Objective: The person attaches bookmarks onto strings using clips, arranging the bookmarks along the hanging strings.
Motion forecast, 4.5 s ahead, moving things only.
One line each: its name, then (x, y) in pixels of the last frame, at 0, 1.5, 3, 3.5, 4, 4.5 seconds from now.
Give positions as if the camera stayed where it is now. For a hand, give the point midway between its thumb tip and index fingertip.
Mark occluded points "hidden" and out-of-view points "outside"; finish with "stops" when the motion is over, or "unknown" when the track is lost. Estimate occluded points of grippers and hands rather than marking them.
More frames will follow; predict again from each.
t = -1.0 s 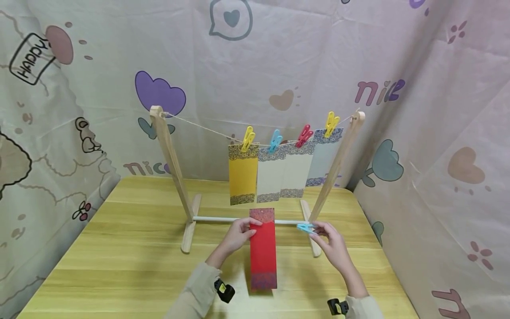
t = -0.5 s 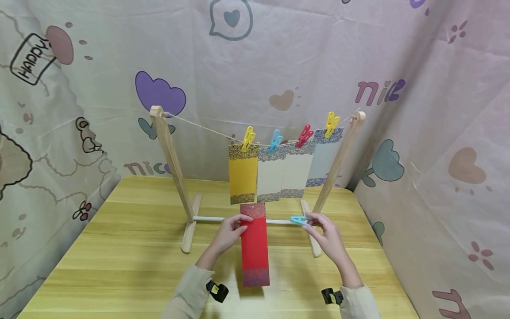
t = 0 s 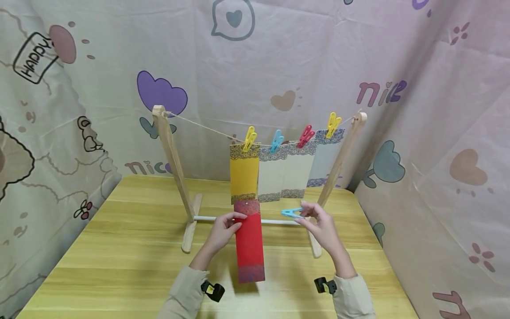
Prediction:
red bookmark: (249, 240) (220, 209) (211, 187) (210, 184) (210, 182) (207, 177)
light blue clothespin: (292, 213) (266, 175) (223, 123) (214, 120) (210, 123) (210, 130)
left hand: (238, 223) (208, 191) (198, 172) (197, 168) (197, 167) (194, 163)
right hand: (295, 214) (268, 175) (222, 120) (211, 117) (207, 119) (206, 122)

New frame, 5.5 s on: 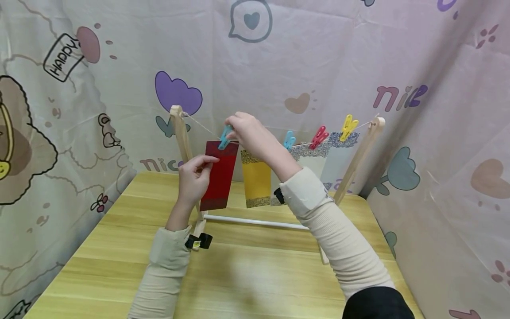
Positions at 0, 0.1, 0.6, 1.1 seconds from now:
right hand: (218, 132) (218, 131) (219, 127) (230, 124)

